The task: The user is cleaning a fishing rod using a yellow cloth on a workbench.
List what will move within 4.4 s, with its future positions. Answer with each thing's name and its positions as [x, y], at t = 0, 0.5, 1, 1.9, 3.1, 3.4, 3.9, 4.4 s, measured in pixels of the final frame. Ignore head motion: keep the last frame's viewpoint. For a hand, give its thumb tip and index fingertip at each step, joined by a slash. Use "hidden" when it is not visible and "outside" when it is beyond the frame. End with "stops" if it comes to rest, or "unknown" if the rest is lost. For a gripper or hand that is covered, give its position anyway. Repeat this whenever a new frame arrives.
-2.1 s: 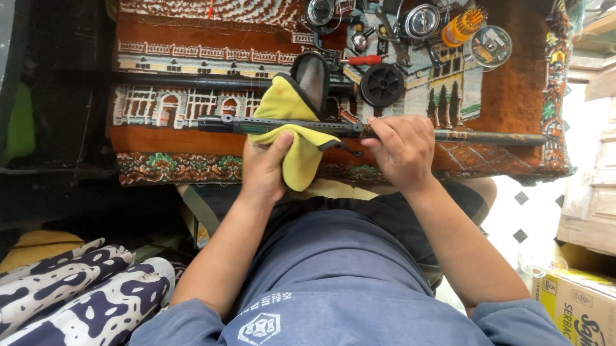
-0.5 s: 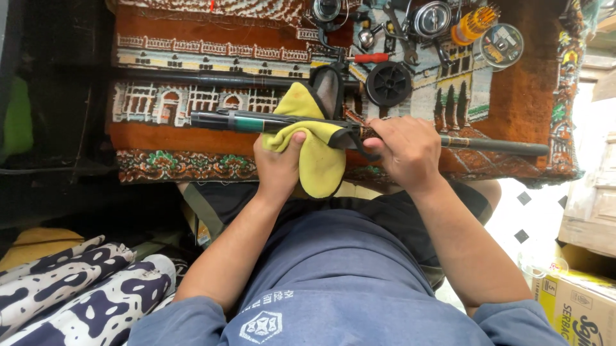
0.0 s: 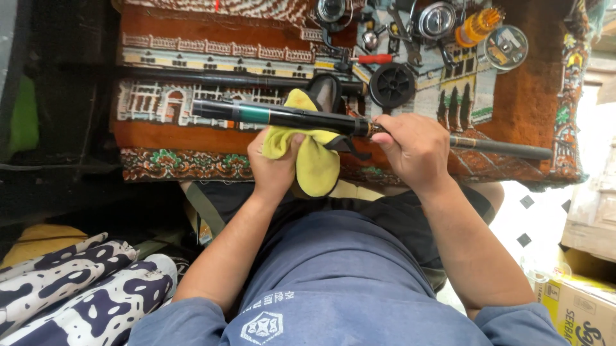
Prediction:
black telescopic fishing rod with teal and purple bands: [383, 130] [371, 137] [371, 137] [360, 148] [340, 153] [347, 142] [343, 151] [343, 156]
yellow and grey cleaning cloth: [310, 140] [308, 127] [308, 129] [306, 131] [285, 122] [287, 113] [293, 121] [289, 125]
left hand: [303, 136]/[293, 135] [299, 112]/[291, 107] [297, 127]/[294, 125] [296, 121]/[293, 111] [263, 86]/[284, 96] [251, 77]/[269, 85] [270, 85]/[288, 94] [255, 90]/[287, 97]
right hand: [371, 138]/[374, 118] [352, 144]/[362, 122] [367, 143]/[360, 124] [363, 156]/[346, 143] [335, 158]/[316, 148] [337, 148]/[334, 120] [337, 160]/[327, 140] [339, 160]/[324, 147]

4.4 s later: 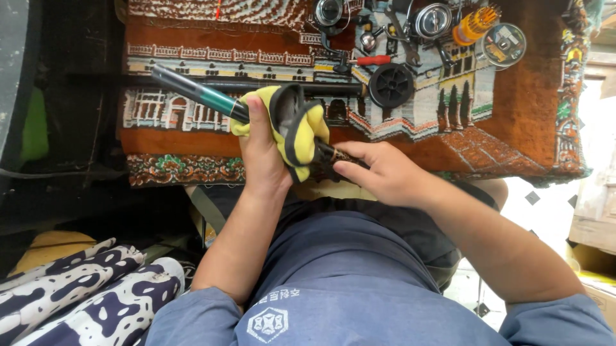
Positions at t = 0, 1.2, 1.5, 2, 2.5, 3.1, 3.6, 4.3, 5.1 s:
black telescopic fishing rod with teal and purple bands: [341, 157] [352, 168] [362, 169] [359, 161] [366, 156] [363, 148] [367, 151] [358, 145] [257, 111]
yellow and grey cleaning cloth: [287, 127] [303, 133] [307, 120] [297, 120] [306, 118] [299, 116] [300, 122] [315, 134] [313, 125]
left hand: [253, 93]/[285, 100] [281, 116]/[279, 94] [289, 120]/[288, 88] [260, 113]/[278, 88] [295, 135]/[291, 103] [284, 110]/[282, 107] [296, 120]/[290, 116] [309, 126]/[307, 125] [310, 118]/[307, 114]
right hand: [337, 161]/[322, 148] [351, 166]/[346, 186] [364, 161]/[361, 190] [359, 161]/[344, 175] [369, 155]/[352, 168] [356, 154]/[353, 129] [354, 160]/[352, 132] [363, 151]/[350, 126] [369, 150]/[385, 138]

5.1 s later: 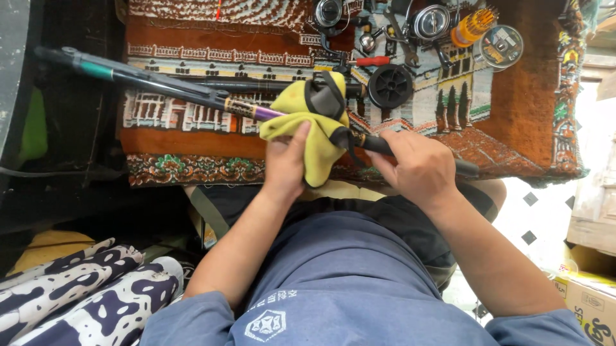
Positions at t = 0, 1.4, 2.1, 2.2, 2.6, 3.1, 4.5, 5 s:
black telescopic fishing rod with teal and purple bands: [255, 111] [200, 119] [199, 122] [186, 127] [183, 129] [176, 113] [204, 113] [273, 120]
yellow and grey cleaning cloth: [312, 125] [327, 140] [328, 143] [345, 147] [340, 144] [349, 140] [318, 133] [295, 121]
left hand: [309, 119]/[306, 114] [330, 135]/[320, 126] [329, 143]/[321, 133] [354, 157]/[341, 138] [347, 147]/[338, 133] [362, 148]/[349, 132] [310, 118]/[309, 112] [273, 110]/[275, 100]
right hand: [368, 151]/[383, 138] [394, 155]/[388, 136] [376, 153]/[378, 138] [379, 154]/[373, 139] [404, 148]/[395, 138] [412, 136]/[399, 135] [450, 133]/[447, 132] [519, 128]/[521, 124]

